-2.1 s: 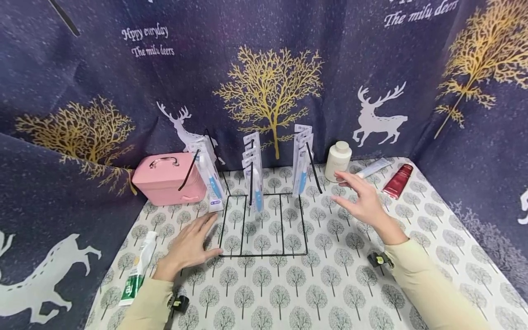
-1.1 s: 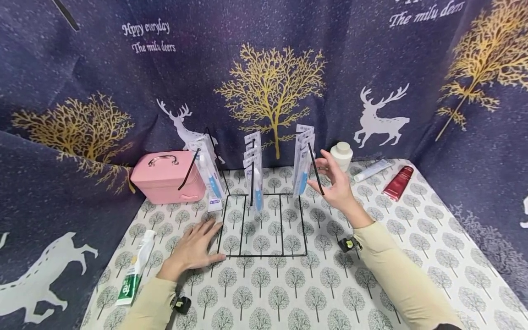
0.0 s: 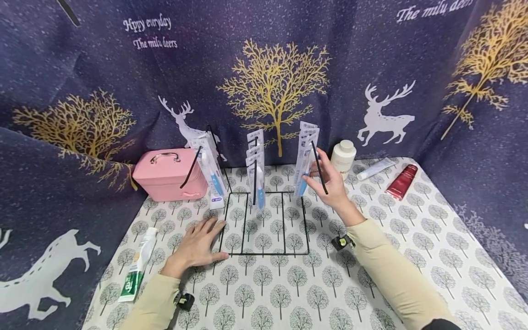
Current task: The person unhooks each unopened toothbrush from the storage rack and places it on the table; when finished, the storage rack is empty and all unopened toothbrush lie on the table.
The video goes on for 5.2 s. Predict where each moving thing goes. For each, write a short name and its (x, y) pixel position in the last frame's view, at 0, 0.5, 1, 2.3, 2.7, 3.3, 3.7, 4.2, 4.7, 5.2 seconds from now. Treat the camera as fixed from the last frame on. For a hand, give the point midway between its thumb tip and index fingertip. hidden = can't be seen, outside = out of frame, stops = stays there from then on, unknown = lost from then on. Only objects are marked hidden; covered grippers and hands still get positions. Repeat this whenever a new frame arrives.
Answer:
packaged blue toothbrush: (304, 169) (307, 171) (309, 174) (316, 189) (318, 195) (322, 205) (324, 212) (326, 219) (329, 226) (327, 235)
right hand: (309, 164) (312, 166) (314, 171) (320, 189) (323, 195) (326, 205) (327, 211) (330, 218) (332, 227) (330, 235)

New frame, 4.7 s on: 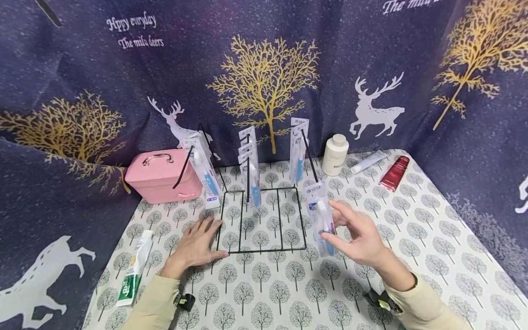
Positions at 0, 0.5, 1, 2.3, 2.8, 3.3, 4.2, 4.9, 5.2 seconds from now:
packaged blue toothbrush: (323, 220) (320, 229) (320, 223) (314, 226) (311, 227) (312, 228) (314, 232) stops
right hand: (326, 221) (325, 229) (323, 217) (312, 214) (312, 214) (310, 219) (313, 186) (303, 157) (300, 158)

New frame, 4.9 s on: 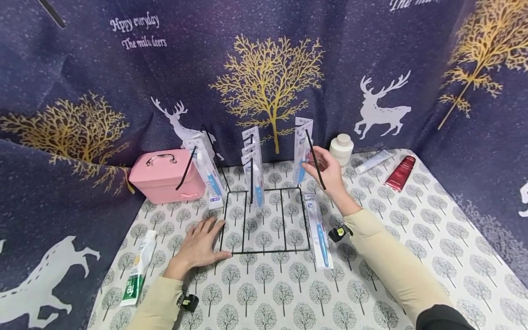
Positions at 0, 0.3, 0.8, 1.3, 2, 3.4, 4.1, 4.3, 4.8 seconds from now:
packaged blue toothbrush: (302, 156) (303, 156) (305, 158) (307, 165) (310, 177) (322, 203) (326, 217) (327, 220) (329, 235)
right hand: (307, 157) (304, 158) (307, 162) (310, 164) (315, 176) (328, 207) (332, 219) (334, 223) (336, 234)

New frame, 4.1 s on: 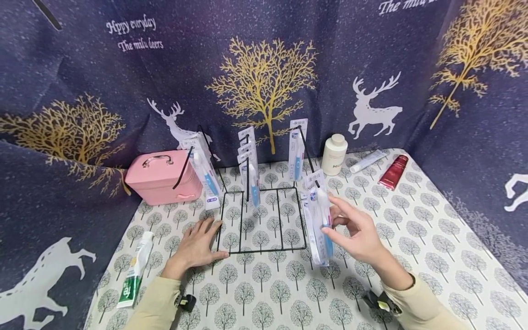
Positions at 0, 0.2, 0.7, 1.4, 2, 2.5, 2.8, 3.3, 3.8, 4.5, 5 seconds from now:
packaged blue toothbrush: (321, 214) (322, 217) (326, 233) (331, 229) stops
right hand: (326, 216) (328, 219) (330, 230) (333, 224) (332, 209) (331, 213) (330, 215) (328, 223) (330, 226) (322, 198) (318, 178)

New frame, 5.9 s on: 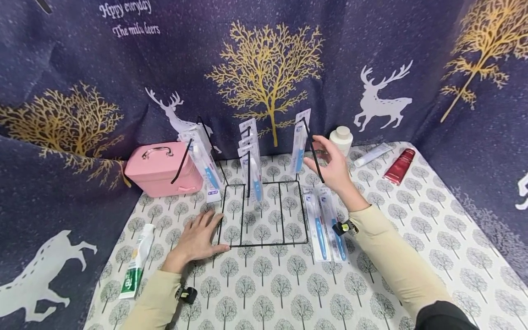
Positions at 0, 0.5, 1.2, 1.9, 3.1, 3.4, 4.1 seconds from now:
packaged blue toothbrush: (300, 143) (300, 142) (299, 142) (299, 143) (308, 166) (311, 172) (320, 188)
right hand: (309, 149) (304, 145) (301, 144) (300, 145) (312, 169) (315, 174) (327, 194)

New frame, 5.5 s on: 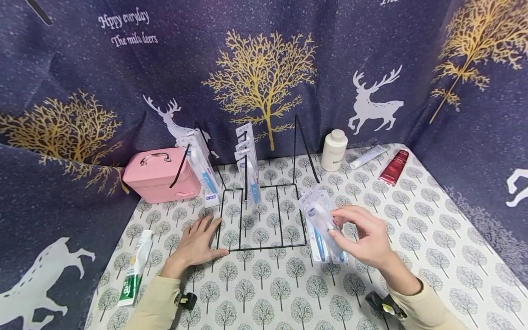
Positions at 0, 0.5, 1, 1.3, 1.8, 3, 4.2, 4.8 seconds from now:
packaged blue toothbrush: (325, 221) (328, 221) (342, 217) (345, 223) (348, 226) (346, 227) (338, 209) (338, 209)
right hand: (331, 224) (335, 219) (343, 210) (345, 212) (346, 213) (346, 220) (278, 189) (257, 180)

